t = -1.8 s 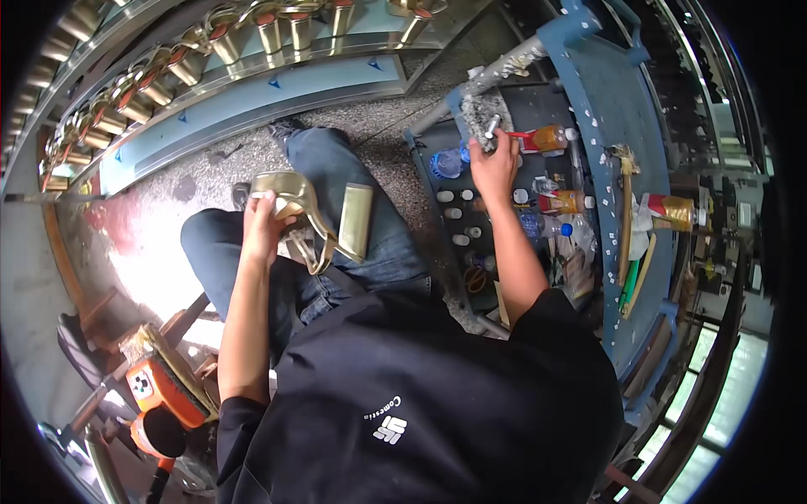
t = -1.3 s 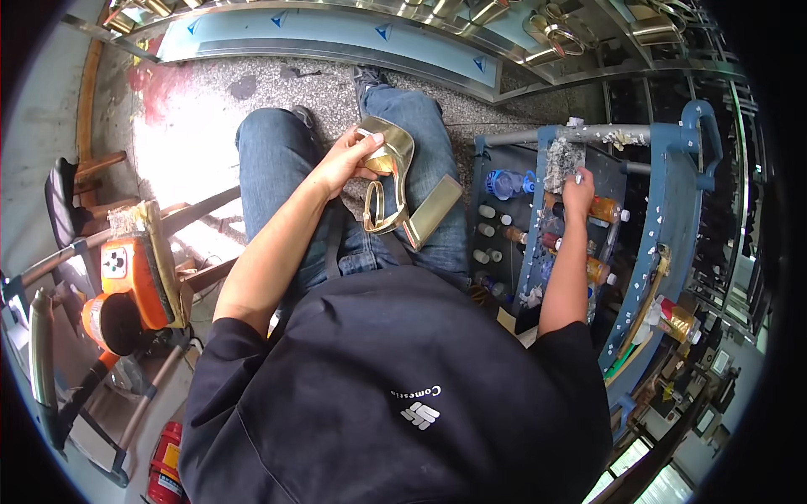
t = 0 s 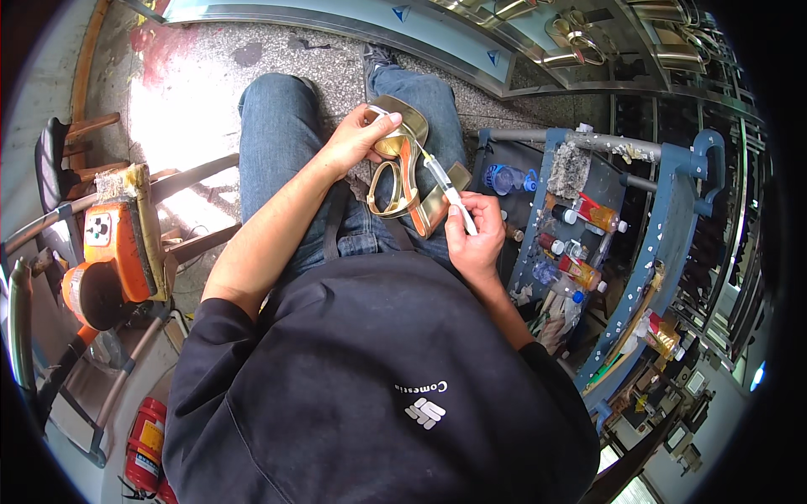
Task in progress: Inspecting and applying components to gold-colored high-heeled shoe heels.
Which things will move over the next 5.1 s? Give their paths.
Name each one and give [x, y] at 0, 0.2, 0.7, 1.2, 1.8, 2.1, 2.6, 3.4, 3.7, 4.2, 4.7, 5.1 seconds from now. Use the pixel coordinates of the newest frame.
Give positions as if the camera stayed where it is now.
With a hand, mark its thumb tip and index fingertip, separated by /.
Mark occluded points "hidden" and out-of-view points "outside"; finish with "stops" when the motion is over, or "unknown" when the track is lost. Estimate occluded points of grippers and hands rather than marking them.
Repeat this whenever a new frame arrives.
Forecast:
gold high-heeled platform sandal: [407, 164] [407, 163] [407, 163] [408, 164] [414, 165] [419, 165] [412, 162] [409, 140] stops
glue syringe: [445, 185] [444, 185] [445, 184] [444, 186] [445, 189] [480, 197] [563, 182] [535, 145] [453, 152] [448, 152] stops
left hand: [395, 118]/[390, 123] [395, 116]/[389, 122] [396, 117]/[390, 123] [395, 118]/[389, 122] [398, 117]/[397, 122] [401, 117]/[403, 119] [392, 125]/[388, 114] [371, 117]/[374, 105] [380, 124]/[379, 109] [381, 122]/[379, 107] unknown
right hand: [451, 214]/[462, 203] [451, 212]/[462, 202] [450, 212]/[461, 202] [450, 213]/[460, 203] [451, 218]/[458, 207] [488, 236]/[496, 226] [556, 199]/[560, 193] [529, 179]/[538, 169] [462, 185]/[472, 177] [456, 181]/[465, 175] [453, 182]/[463, 177] [457, 185]/[466, 183]

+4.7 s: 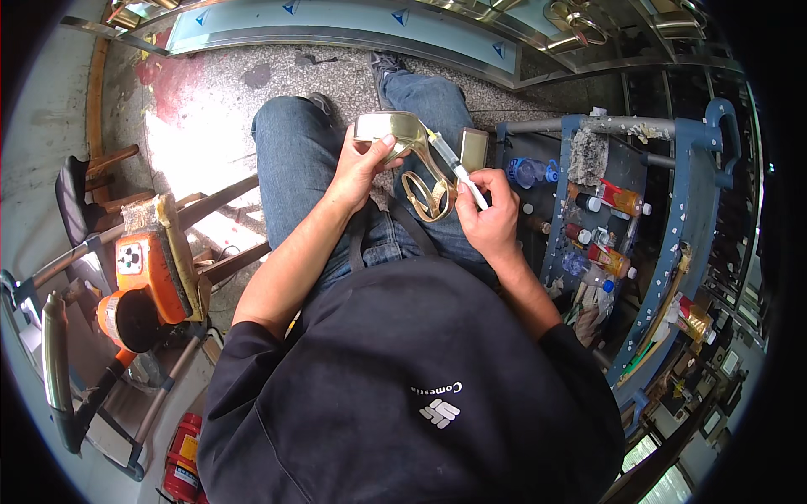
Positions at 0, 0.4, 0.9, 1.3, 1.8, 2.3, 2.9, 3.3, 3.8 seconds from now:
gold high-heeled platform sandal: [420, 154] [420, 155] [421, 155] [430, 154] [423, 161] [420, 158] [443, 163] stops
glue syringe: [453, 161] [454, 164] [455, 177] [493, 186] [580, 191] [522, 159] [515, 151] stops
right hand: [463, 189]/[472, 183] [468, 191]/[476, 188] [467, 205]/[477, 203] [506, 225]/[513, 219] [578, 199]/[578, 196] [529, 191]/[533, 180] [528, 183]/[535, 172] [528, 181]/[536, 169] [534, 185]/[541, 178]

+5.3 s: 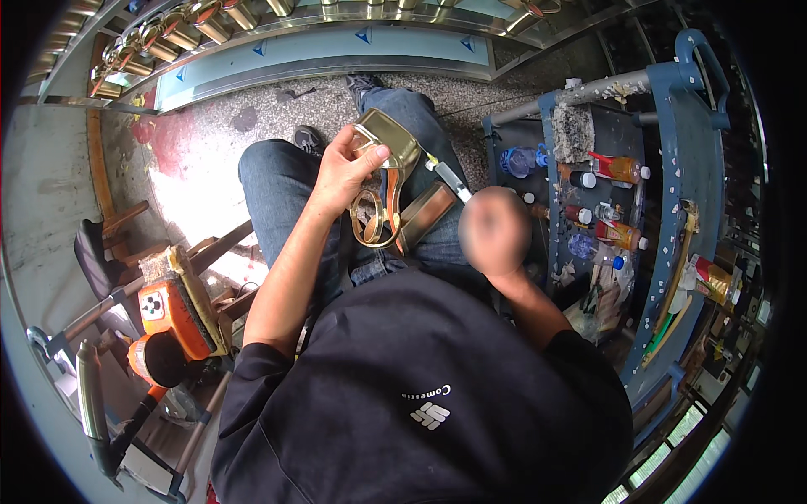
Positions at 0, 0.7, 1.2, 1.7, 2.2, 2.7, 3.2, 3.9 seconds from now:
gold high-heeled platform sandal: [396, 174] [388, 182] [321, 147] [263, 150] [287, 136] [300, 131] [216, 142] [244, 163]
glue syringe: [450, 179] [577, 159] hidden hidden hidden hidden hidden hidden
left hand: [384, 152]/[378, 137] [350, 148]/[356, 133] [308, 151]/[285, 134] [300, 155]/[247, 135] [324, 149]/[273, 117] [331, 145]/[284, 111] [247, 134]/[206, 128] [203, 159]/[201, 154]
right hand: [473, 210]/[477, 205] [577, 181]/[580, 171] [597, 147]/[599, 145] [595, 136]/[597, 134] unknown

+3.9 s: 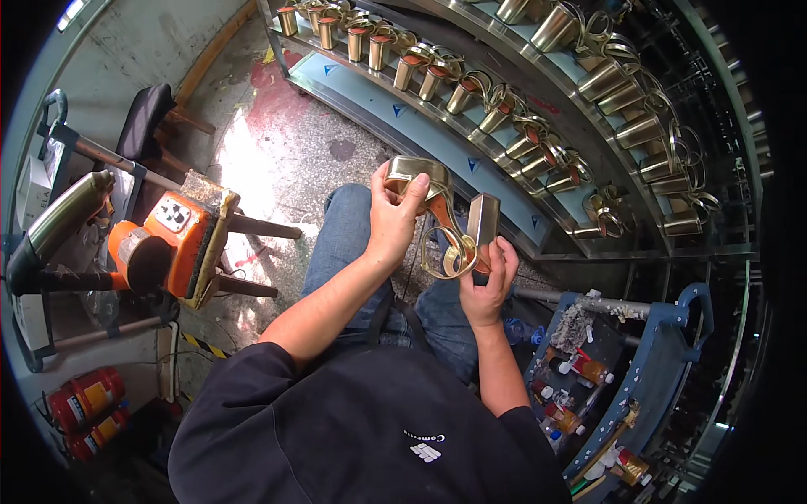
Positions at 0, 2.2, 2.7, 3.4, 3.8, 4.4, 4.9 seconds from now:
gold high-heeled platform sandal: [441, 208] [577, 285] [583, 207] [589, 176] [584, 183] stops
gold high-heeled platform sandal: [567, 174] [567, 174] [567, 174] [567, 174] [567, 157] [527, 264] [471, 269]
right hand: [465, 265]/[496, 242] [573, 307]/[570, 306] [578, 204]/[578, 213] [585, 172]/[588, 174] [563, 156]/[570, 164] [545, 291]/[534, 286] [499, 292]/[481, 289]

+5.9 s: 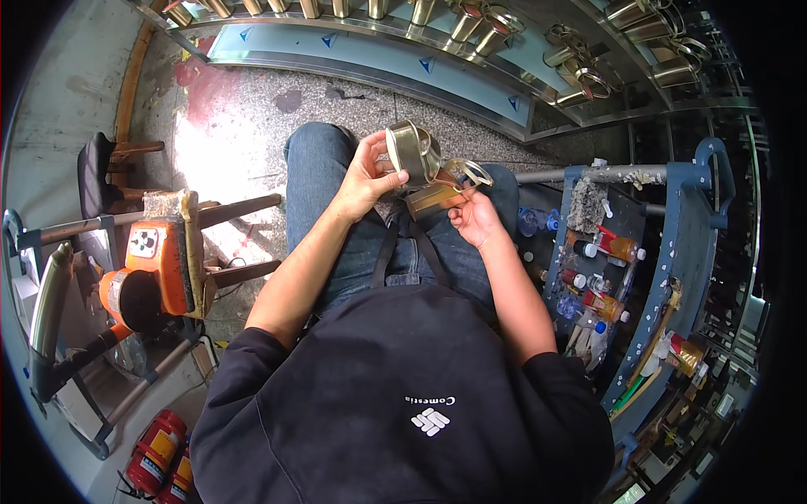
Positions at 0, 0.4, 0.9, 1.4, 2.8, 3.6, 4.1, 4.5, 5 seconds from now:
gold high-heeled platform sandal: [432, 173] [432, 169] [432, 172] [420, 177] [411, 201] [152, 170] [137, 192] [131, 196] [131, 199]
left hand: [402, 178]/[388, 132] [400, 173]/[386, 130] [387, 152]/[382, 137] [414, 167]/[387, 126] [424, 210]/[418, 165] [101, 192]/[106, 205] [94, 212]/[92, 240] [88, 221]/[91, 245] [88, 226]/[93, 245]
right hand: [468, 185]/[456, 185] [468, 187]/[459, 184] [472, 185]/[461, 186] [445, 211]/[434, 204] [422, 200]/[433, 152] [438, 231]/[441, 208] unknown

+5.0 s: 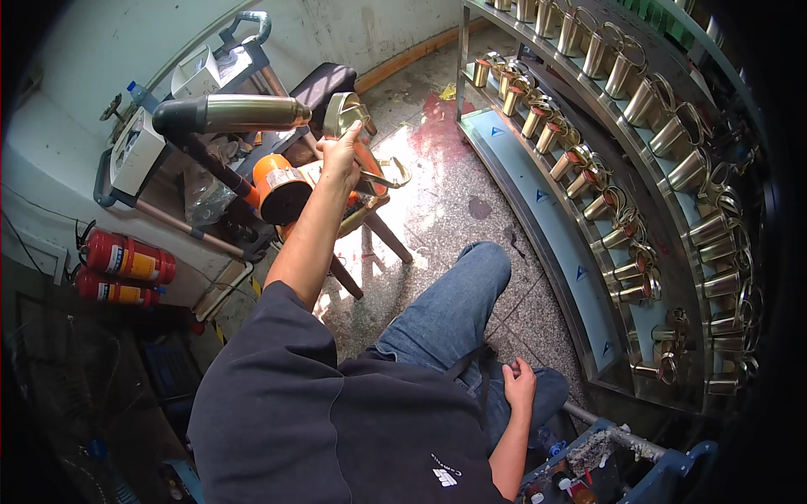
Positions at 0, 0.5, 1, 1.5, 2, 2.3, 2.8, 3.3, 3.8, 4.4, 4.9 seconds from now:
gold high-heeled platform sandal: [363, 149] [364, 152] [502, 304] [508, 322] [505, 323] [505, 325] [508, 332] [510, 327] [539, 320] [546, 337] [548, 346]
left hand: [358, 129]/[336, 137] [364, 139]/[343, 131] [497, 307]/[508, 278] [499, 331]/[515, 307] [499, 332]/[510, 309] [500, 333]/[511, 310] [503, 341]/[521, 320] [502, 336]/[522, 315] [543, 321]/[533, 290] [547, 311]/[547, 314] [544, 318]/[548, 324]
right hand: [505, 370]/[515, 360] [506, 371]/[515, 362] [507, 313]/[550, 271] [510, 332]/[536, 315] [507, 332]/[534, 316] [502, 332]/[533, 320] [506, 345]/[536, 329] [509, 334]/[546, 321] [532, 359]/[533, 346] [552, 372]/[548, 358] [560, 378]/[556, 364]

